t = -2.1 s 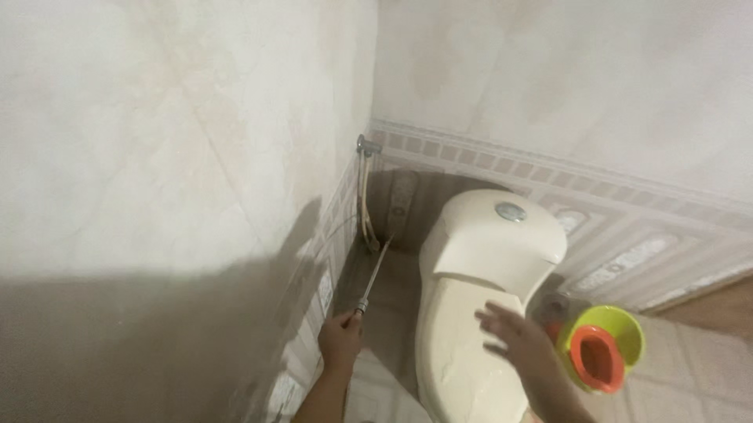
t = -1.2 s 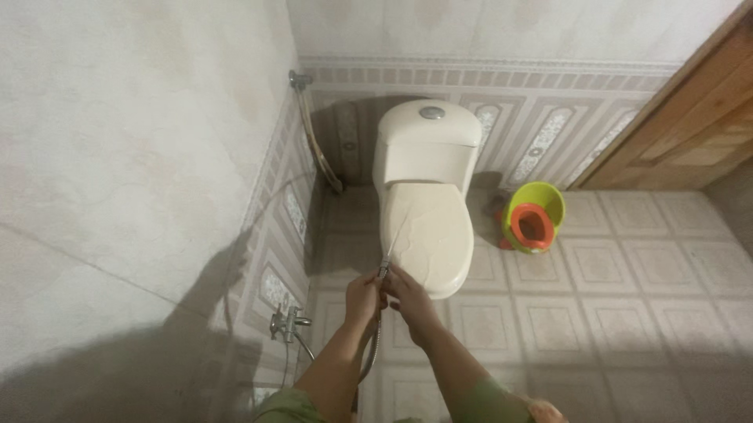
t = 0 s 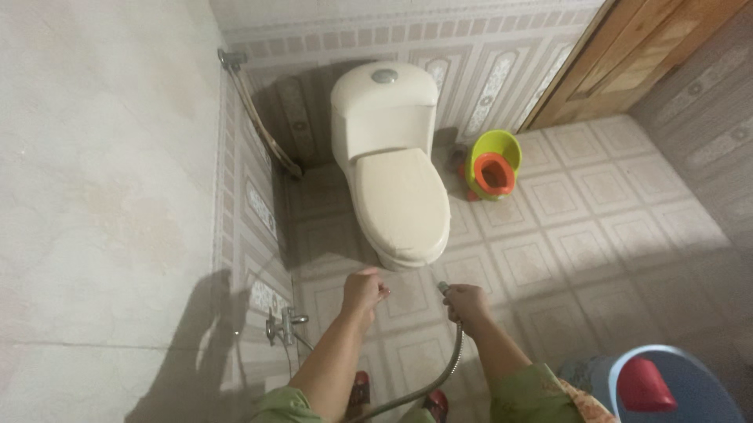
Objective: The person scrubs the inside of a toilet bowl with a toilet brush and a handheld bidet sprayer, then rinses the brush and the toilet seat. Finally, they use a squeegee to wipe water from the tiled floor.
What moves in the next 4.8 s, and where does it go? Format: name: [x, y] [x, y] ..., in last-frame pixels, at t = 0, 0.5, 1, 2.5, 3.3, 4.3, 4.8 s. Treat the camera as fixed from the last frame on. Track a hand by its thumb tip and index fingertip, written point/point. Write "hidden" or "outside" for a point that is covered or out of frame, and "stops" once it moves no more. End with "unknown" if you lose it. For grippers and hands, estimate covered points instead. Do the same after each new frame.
bidet sprayer with metal hose: [455, 313] [424, 215] [422, 211] [492, 343] [417, 300] [357, 284] [344, 277]
left hand: [379, 280]/[384, 275] [409, 256]/[411, 244] [416, 259]/[422, 250] [487, 357]/[488, 358] [418, 320]/[419, 325] [297, 328]/[298, 325] [290, 331]/[292, 328]
right hand: [442, 286]/[442, 294] [423, 192]/[427, 180] [419, 188]/[422, 176] [508, 316]/[506, 312] [408, 272]/[402, 275] [349, 267]/[348, 272] [336, 250]/[334, 255]

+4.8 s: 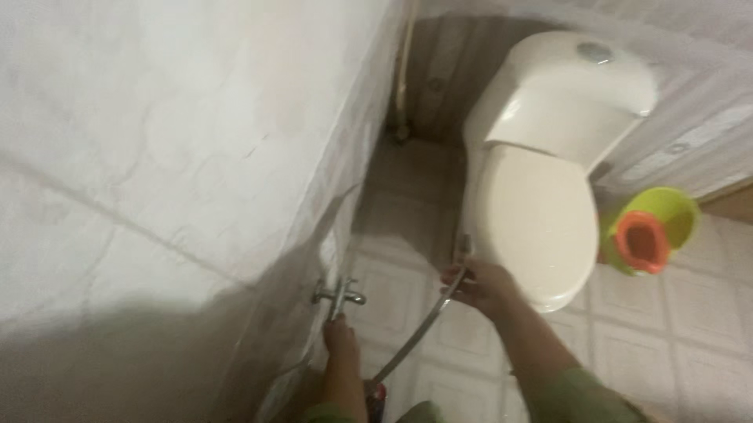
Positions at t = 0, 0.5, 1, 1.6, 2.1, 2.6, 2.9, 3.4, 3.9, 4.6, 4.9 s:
bidet sprayer with metal hose: [448, 291] [404, 316] [358, 372] hidden hidden hidden hidden hidden hidden hidden hidden
left hand: [340, 312]/[342, 310] [350, 305]/[358, 310] [351, 298]/[340, 273] outside/[695, 232] outside/[728, 128] [629, 94]/[641, 50] [624, 78]/[621, 43] [622, 63]/[604, 58] [665, 100]/[672, 49] outside outside
right hand: [466, 256]/[455, 261] [421, 273]/[415, 279] [485, 286]/[469, 285] outside outside outside [743, 99]/[727, 64] outside/[734, 69] outside outside outside

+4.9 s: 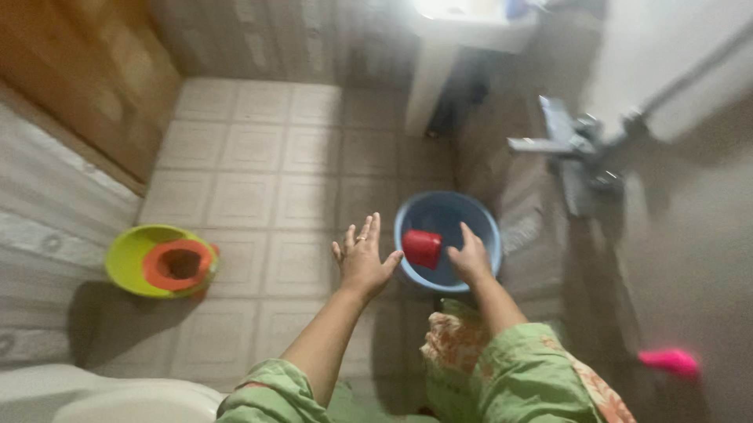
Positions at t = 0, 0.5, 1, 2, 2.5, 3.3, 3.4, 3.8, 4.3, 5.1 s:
pink long-handled floor squeegee: [659, 360] [537, 345] [381, 348] [82, 360] [60, 387] [172, 368] [190, 370] [302, 377] [342, 367] [335, 360]
left hand: [401, 256]/[373, 212] [480, 310]/[459, 257] [401, 332]/[377, 294] [174, 338]/[185, 336] [161, 365]/[172, 361] outside outside outside outside/[234, 412] [328, 390]/[306, 363]
right hand: [450, 247]/[464, 219] [542, 331]/[541, 335] [411, 313]/[410, 307] [196, 345]/[194, 354] [189, 371]/[193, 374] [260, 339]/[263, 339] [275, 338]/[277, 338] [355, 340]/[352, 338] [375, 309]/[373, 310] [386, 321]/[383, 319]

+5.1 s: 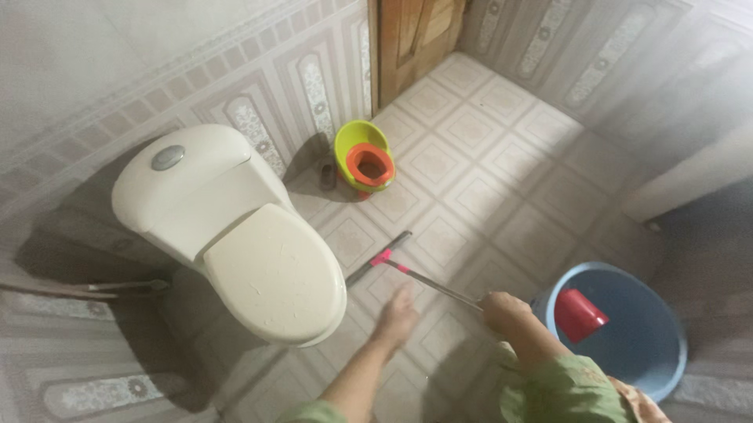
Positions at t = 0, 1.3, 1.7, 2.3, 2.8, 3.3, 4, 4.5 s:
pink long-handled floor squeegee: [446, 290] [433, 300] [400, 364] [188, 394] [162, 356] [243, 401] outside [209, 385]
left hand: [414, 312]/[411, 280] [464, 307]/[468, 307] [438, 340]/[439, 341] [240, 376]/[242, 378] [208, 352]/[206, 343] [278, 396]/[285, 390] [350, 422]/[348, 420] [264, 384]/[260, 385]
right hand: [489, 311]/[486, 309] [479, 302]/[483, 307] [427, 343]/[436, 342] outside [150, 418]/[157, 407] outside outside outside

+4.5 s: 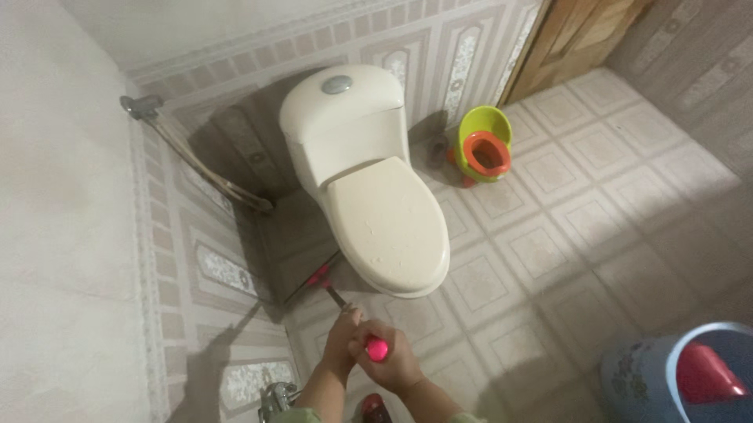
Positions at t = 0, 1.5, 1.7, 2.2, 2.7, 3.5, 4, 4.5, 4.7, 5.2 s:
pink long-handled floor squeegee: [340, 301] [490, 330] [496, 329] [600, 392] [623, 294] [551, 218] [599, 351] [654, 360] [668, 270] [632, 146]
left hand: [369, 324]/[364, 323] [535, 351]/[529, 358] [544, 351]/[531, 358] outside [666, 320]/[643, 322] [561, 248]/[552, 251] [609, 402]/[606, 395] [671, 397]/[663, 393] [688, 313]/[668, 308] [622, 186]/[614, 182]
right hand: [353, 346]/[359, 342] [552, 362]/[550, 363] [550, 363]/[551, 364] outside [689, 302]/[689, 306] [595, 244]/[595, 244] [682, 413]/[684, 417] [724, 388]/[724, 398] [711, 300]/[712, 301] [660, 146]/[663, 148]

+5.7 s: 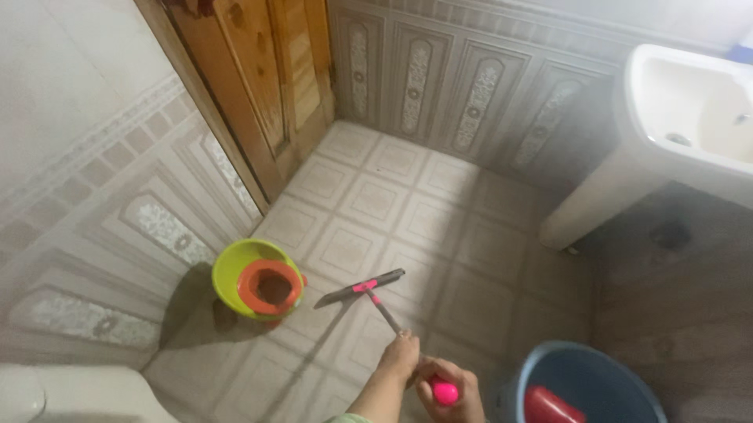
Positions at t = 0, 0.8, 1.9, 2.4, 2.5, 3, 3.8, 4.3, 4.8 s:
pink long-handled floor squeegee: [392, 322] outside outside outside outside outside outside outside outside
left hand: [413, 335]/[408, 329] outside outside outside outside outside outside outside outside
right hand: [422, 380]/[423, 376] outside outside outside outside outside outside outside outside

